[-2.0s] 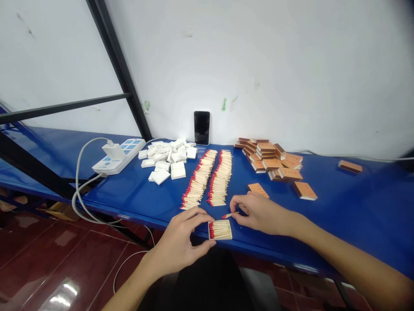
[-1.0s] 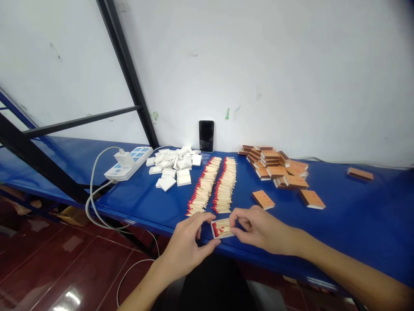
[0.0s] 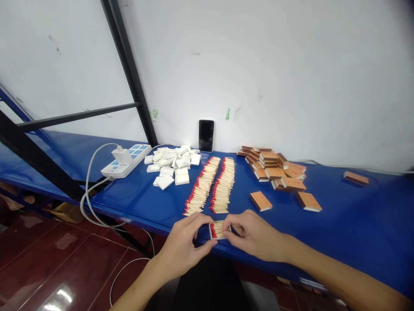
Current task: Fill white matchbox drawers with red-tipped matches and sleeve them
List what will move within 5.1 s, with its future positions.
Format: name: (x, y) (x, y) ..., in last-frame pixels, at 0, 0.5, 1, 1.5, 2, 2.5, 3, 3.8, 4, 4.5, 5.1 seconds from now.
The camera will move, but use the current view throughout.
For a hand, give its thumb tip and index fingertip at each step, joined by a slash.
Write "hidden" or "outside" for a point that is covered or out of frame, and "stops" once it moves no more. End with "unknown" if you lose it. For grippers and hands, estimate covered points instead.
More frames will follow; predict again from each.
orange matchbox sleeve: (261, 201) (261, 201) (261, 201) (261, 201) (256, 198) (249, 213) (239, 232) stops
left hand: (214, 240)/(215, 227) (215, 239)/(216, 227) (215, 240)/(216, 230) (215, 239)/(217, 232) (215, 239)/(215, 227) (215, 237)/(215, 227) (215, 238)/(215, 226) (214, 240)/(215, 225) (215, 241)/(214, 226) (216, 240)/(218, 229) (214, 239)/(223, 238)
right hand: (227, 234)/(227, 239) (229, 240)/(221, 246) (230, 240)/(220, 246) (231, 242)/(219, 246) (252, 191)/(255, 183) (241, 238)/(234, 236) (241, 240)/(231, 236) (239, 237)/(231, 229) stops

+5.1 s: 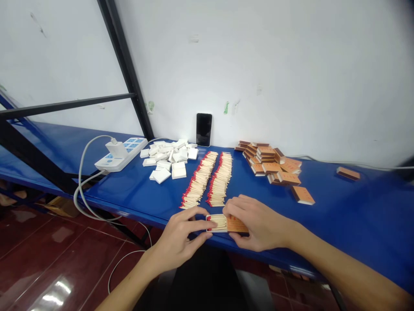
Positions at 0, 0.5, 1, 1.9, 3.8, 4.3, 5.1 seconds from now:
orange matchbox sleeve: (237, 224) (236, 222) (223, 229) (223, 228) hidden (343, 167) (350, 169)
left hand: (210, 232)/(218, 230) (210, 233)/(213, 217) (217, 244)/(214, 215) (210, 228)/(214, 223) unknown
right hand: (234, 232)/(228, 222) (231, 234)/(229, 222) (220, 245)/(220, 231) (223, 238)/(221, 232) unknown

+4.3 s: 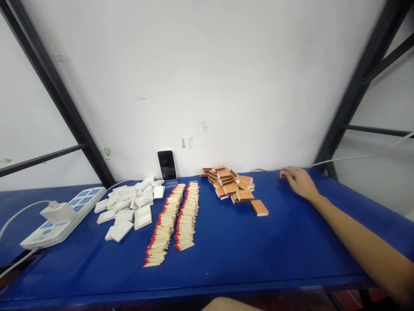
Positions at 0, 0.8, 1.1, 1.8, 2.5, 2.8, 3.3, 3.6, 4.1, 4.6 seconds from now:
empty white matchbox drawer: (120, 231) (122, 232) (131, 238) (158, 254) (183, 277) (183, 283) (183, 281) (187, 283) (186, 284) (186, 288)
right hand: (287, 174)/(282, 170) (250, 202)/(241, 203) (206, 250)/(198, 252) (195, 251)/(190, 257) (195, 252)/(189, 257) (194, 253)/(191, 259) (195, 256)/(185, 257) (195, 255)/(192, 261) (195, 255)/(195, 261) (193, 253)/(188, 252)

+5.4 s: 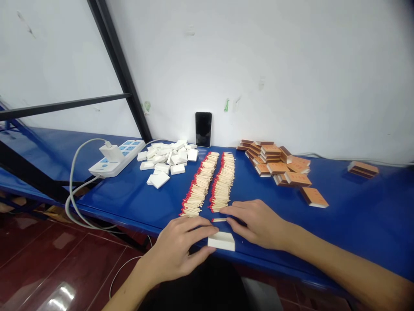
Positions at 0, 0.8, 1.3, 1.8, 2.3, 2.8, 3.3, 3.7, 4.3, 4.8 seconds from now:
left hand: (211, 246)/(219, 234) (211, 254)/(217, 231) (212, 257)/(214, 235) (211, 257)/(214, 235) (211, 258)/(214, 235) (212, 258)/(214, 236) (212, 255)/(214, 234) (211, 255)/(214, 233) (211, 255)/(215, 232) (213, 258)/(214, 233)
right hand: (230, 220)/(220, 216) (229, 220)/(221, 220) (230, 219)/(226, 223) (229, 219)/(226, 223) (230, 219)/(220, 214) stops

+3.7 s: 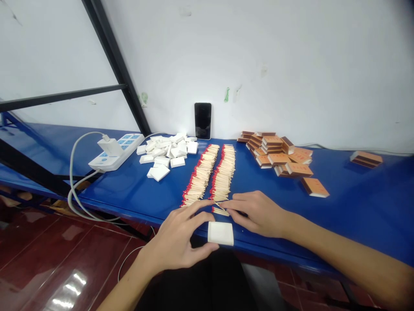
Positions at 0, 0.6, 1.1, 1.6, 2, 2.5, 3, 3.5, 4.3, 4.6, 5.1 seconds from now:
right hand: (229, 211)/(219, 209) (229, 211)/(220, 208) (229, 211)/(219, 207) (229, 211)/(220, 208) (229, 212)/(221, 210) (230, 211)/(222, 212) (232, 216)/(223, 217) (233, 216)/(223, 217) (232, 219)/(221, 220) (232, 218)/(222, 220) (233, 214)/(220, 209)

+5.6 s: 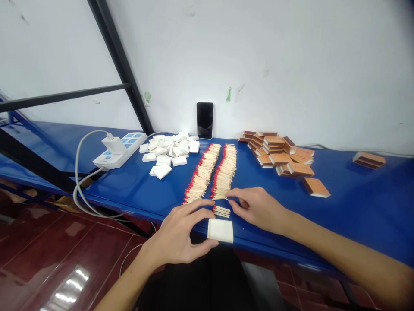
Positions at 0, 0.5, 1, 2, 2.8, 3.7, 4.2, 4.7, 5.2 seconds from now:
left hand: (212, 241)/(214, 219) (213, 242)/(215, 222) (213, 242)/(216, 221) (212, 240)/(215, 218) (212, 241)/(215, 219) (212, 241)/(215, 221) (212, 243)/(215, 222) (208, 248)/(215, 226) (210, 248)/(214, 228)
right hand: (231, 202)/(224, 201) (228, 200)/(226, 202) (229, 201)/(228, 205) (229, 204)/(223, 205) (228, 204)/(225, 207) (229, 204)/(231, 206) (229, 203)/(231, 207) (229, 205)/(230, 209) (228, 207)/(227, 211)

